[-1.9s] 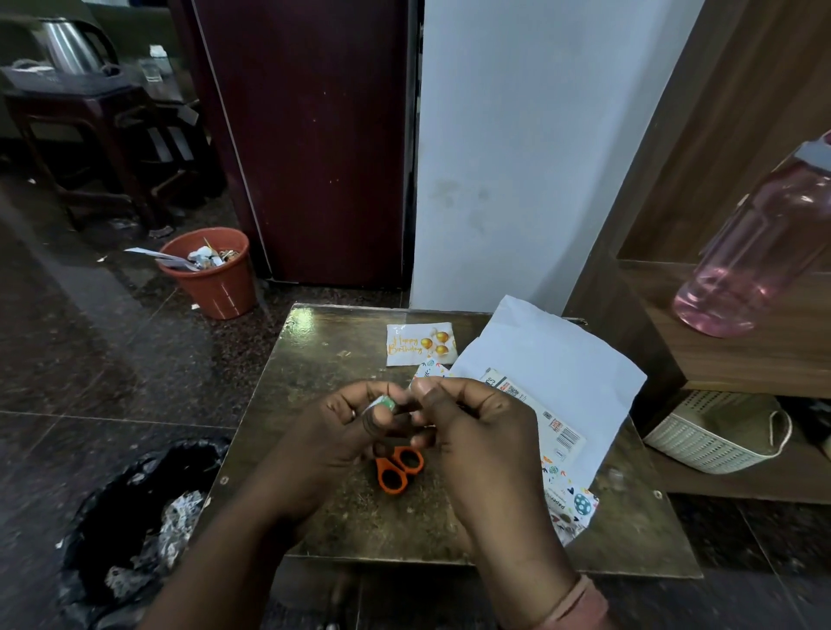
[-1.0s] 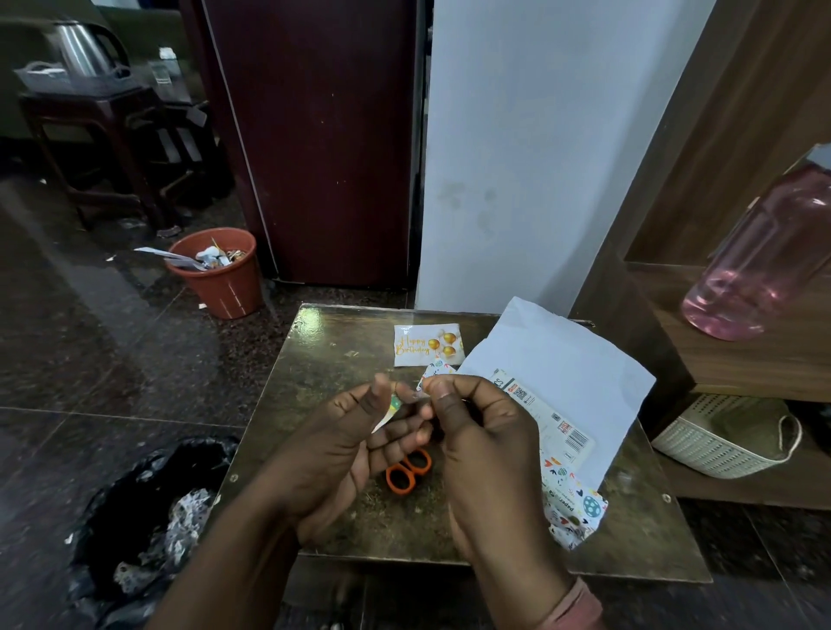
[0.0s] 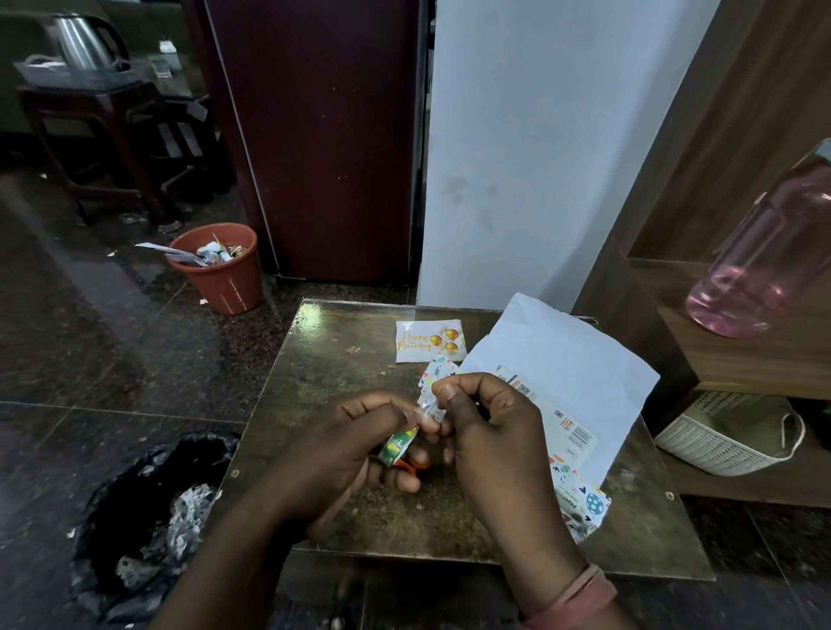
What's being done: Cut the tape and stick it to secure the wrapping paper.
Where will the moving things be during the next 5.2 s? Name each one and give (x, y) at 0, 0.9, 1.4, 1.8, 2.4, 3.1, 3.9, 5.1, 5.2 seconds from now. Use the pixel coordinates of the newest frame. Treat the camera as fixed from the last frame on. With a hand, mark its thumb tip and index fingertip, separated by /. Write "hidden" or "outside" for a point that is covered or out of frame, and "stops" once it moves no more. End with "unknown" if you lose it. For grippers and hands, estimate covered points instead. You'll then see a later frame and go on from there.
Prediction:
small green tape roll: (397, 446) (370, 437) (366, 436) (366, 436) (366, 437) (356, 429) (320, 390) (329, 404) (338, 408)
orange-handled scissors: (405, 466) (405, 466) (405, 466) (405, 466) (405, 466) (405, 466) (397, 440) (375, 438) (374, 441)
left hand: (413, 416)/(434, 431) (394, 396)/(412, 421) (396, 398)/(407, 423) (401, 419)/(406, 432) (400, 443)/(403, 457) (390, 408)/(395, 424) (353, 383)/(370, 393) (345, 377)/(367, 391) (354, 382)/(373, 397)
right hand: (445, 388)/(437, 399) (435, 399)/(435, 327) (436, 407)/(418, 389) (447, 410)/(428, 410) (461, 424)/(431, 415) (457, 413)/(429, 399) (399, 462)/(418, 487) (362, 485)/(373, 487) (363, 492)/(375, 487)

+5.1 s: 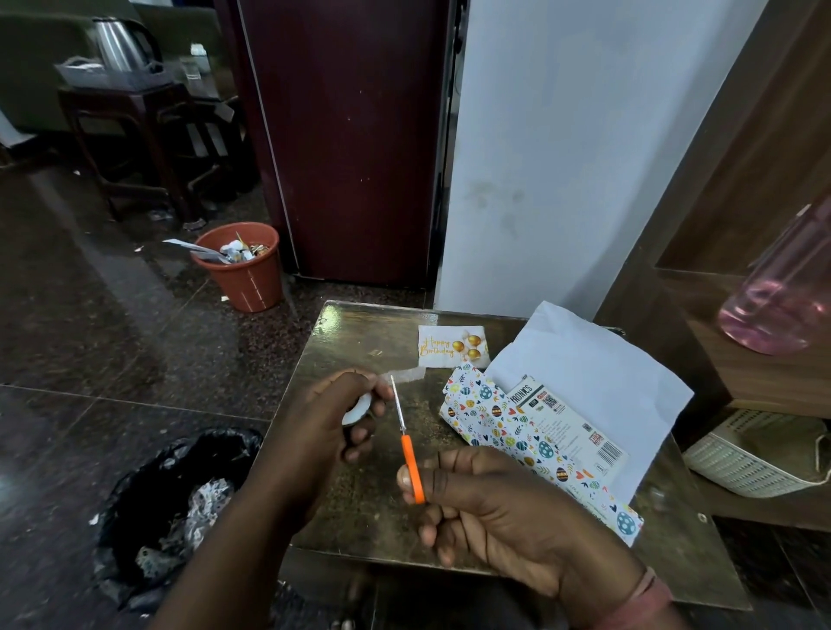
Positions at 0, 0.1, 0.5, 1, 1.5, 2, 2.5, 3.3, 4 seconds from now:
small green tape roll: (356, 408) (364, 413) (368, 415) (374, 417) (363, 407) (373, 412) (351, 403) (350, 394) (390, 408)
orange-handled scissors: (406, 446) (404, 449) (415, 448) (421, 449) (425, 445) (430, 446) (421, 446) (418, 432) (452, 469)
piece of clear tape: hidden hidden hidden hidden hidden hidden (410, 399) (406, 370) (448, 397)
left hand: (372, 381)/(393, 396) (381, 386)/(399, 403) (381, 391)/(406, 404) (387, 388)/(399, 414) (395, 396)/(400, 424) (393, 405)/(405, 435) (383, 392)/(398, 401) (397, 386)/(393, 386) (442, 423)/(438, 412)
right hand: (390, 493)/(399, 494) (391, 500)/(401, 495) (403, 493)/(406, 500) (417, 482)/(431, 489) (415, 469)/(433, 482) (417, 475)/(443, 479) (417, 470)/(430, 483) (436, 419)/(449, 458) (449, 398)/(455, 368)

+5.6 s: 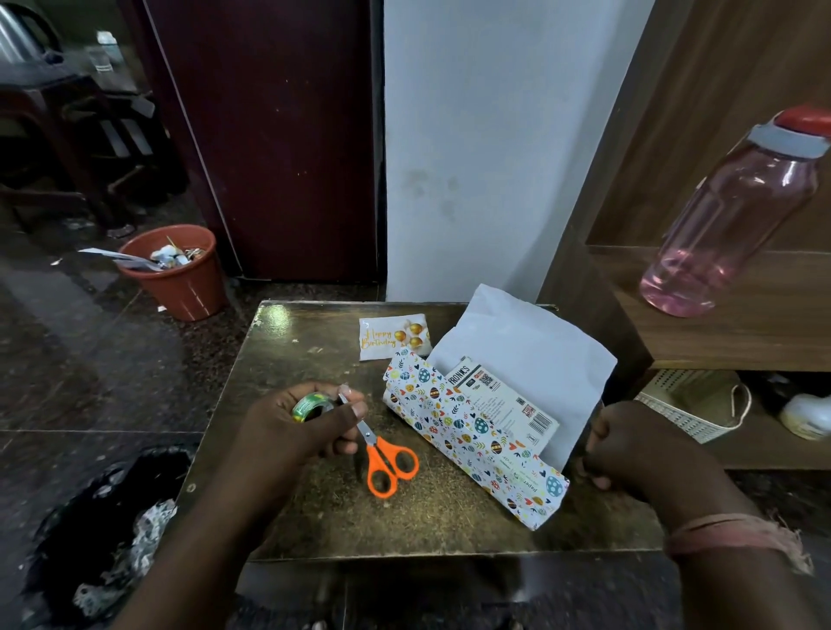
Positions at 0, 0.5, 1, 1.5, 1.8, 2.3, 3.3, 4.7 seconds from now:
small green tape roll: (313, 408) (316, 409) (317, 405) (297, 393) (298, 390) (348, 418) (357, 417) hidden
orange-handled scissors: (379, 451) (381, 452) (386, 448) (378, 417) (390, 387) (398, 373) (414, 359) (424, 350)
left hand: (362, 411)/(359, 402) (366, 411)/(363, 402) (369, 405)/(363, 393) (350, 387)/(349, 377) (342, 382)/(350, 371) (386, 418)/(399, 405) (388, 420)/(409, 386) (392, 424)/(401, 396)
right hand: (591, 455)/(595, 463) (561, 379)/(580, 401) (390, 424)/(416, 433) (383, 422)/(400, 411) (391, 413)/(415, 432) (390, 399)/(392, 393) (402, 383)/(410, 377) (417, 372)/(424, 363)

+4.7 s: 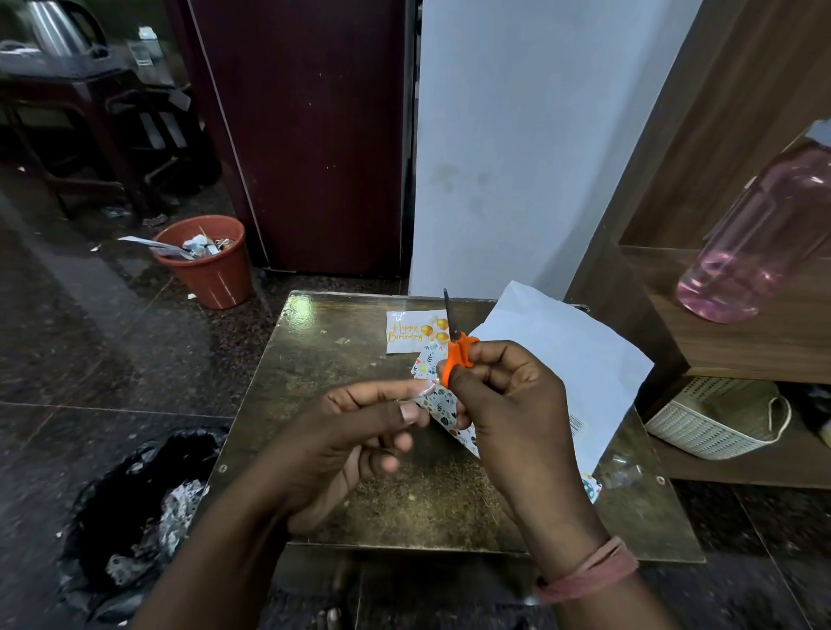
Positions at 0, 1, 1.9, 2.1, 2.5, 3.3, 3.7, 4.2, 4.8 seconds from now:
small green tape roll: hidden (365, 419) (344, 403) (343, 401) (342, 400) (352, 409) (355, 412) (350, 408) (331, 395)
orange-handled scissors: (456, 344) (450, 343) (432, 376) (410, 403) (400, 424) (401, 431) (402, 428) (403, 427) (409, 426)
piece of clear tape: hidden hidden hidden hidden hidden hidden hidden (399, 374) (379, 350)
left hand: (423, 416)/(431, 389) (392, 403)/(422, 382) (379, 390)/(401, 362) (364, 379)/(400, 357) (362, 374)/(399, 353) (380, 387)/(413, 368) (382, 390)/(418, 380) (369, 366)/(416, 380) (348, 358)/(392, 352)
right hand: (448, 366)/(455, 358) (436, 370)/(436, 366) (422, 407)/(418, 425) (400, 437)/(407, 456) (376, 467)/(409, 481) (385, 472)/(409, 485) (383, 477)/(416, 485) (391, 469)/(416, 477) (399, 450)/(440, 467)

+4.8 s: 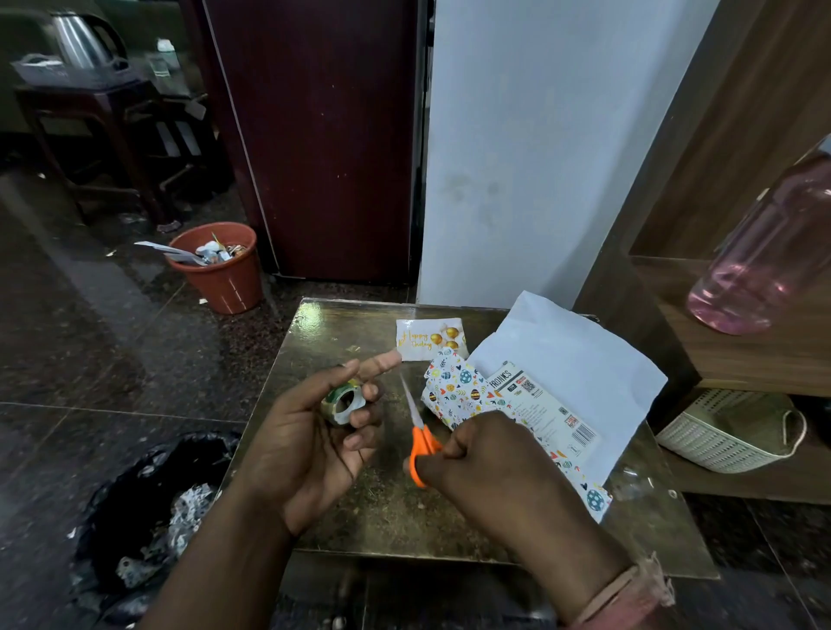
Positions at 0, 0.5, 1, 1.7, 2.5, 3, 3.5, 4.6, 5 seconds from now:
small green tape roll: (343, 403) (353, 409) (363, 416) (376, 432) (391, 421) (424, 407) (435, 400) (431, 397) (356, 368)
orange-handled scissors: (421, 435) (414, 459) (413, 463) (433, 466) stops
piece of clear tape: (391, 359) (403, 366) (415, 374) (432, 391) (427, 380) (460, 370) (467, 375) (458, 382) (453, 373)
left hand: (360, 366)/(403, 360) (377, 377)/(414, 369) (392, 393)/(418, 379) (411, 413)/(441, 398) (409, 400)/(445, 377) (414, 392)/(432, 368) (435, 409)/(437, 378) (421, 403)/(430, 381) (345, 365)/(358, 352)
right hand: (409, 459)/(450, 476) (410, 459)/(436, 474) (421, 445)/(440, 461) (448, 385)/(442, 395) (421, 383)/(415, 390) (466, 357)/(456, 377) (472, 371)/(468, 376) (458, 382)/(482, 379) (461, 381)/(492, 379)

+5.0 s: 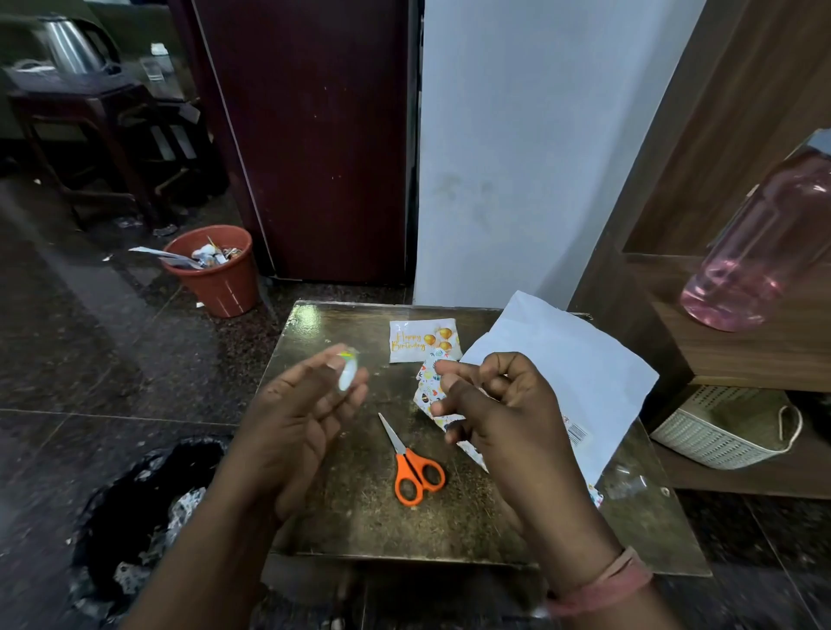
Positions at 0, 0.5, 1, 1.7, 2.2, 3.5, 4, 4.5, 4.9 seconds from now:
small green tape roll: (347, 370) (325, 393) (334, 414) stops
patterned wrapping paper with white back: (561, 392) (561, 392) (561, 392) (549, 413) (544, 411) (539, 411) stops
piece of clear tape: (443, 374) (456, 372) (484, 361) (502, 414) (518, 406) (479, 389) (469, 398) (469, 395) hidden
left hand: (336, 367)/(349, 354) (333, 392)/(319, 373) (356, 412)/(335, 380) (491, 448)/(480, 408) (480, 434)/(436, 346) (461, 416)/(464, 388) (457, 416)/(459, 375) (448, 426)/(462, 389) (456, 428)/(461, 391)
right hand: (451, 382)/(482, 380) (457, 375)/(479, 380) (492, 363)/(509, 362) (499, 410)/(541, 365) (517, 401)/(538, 371) (488, 386)/(478, 397) (473, 390)/(475, 403) (474, 389)/(490, 364) (512, 379)/(507, 358)

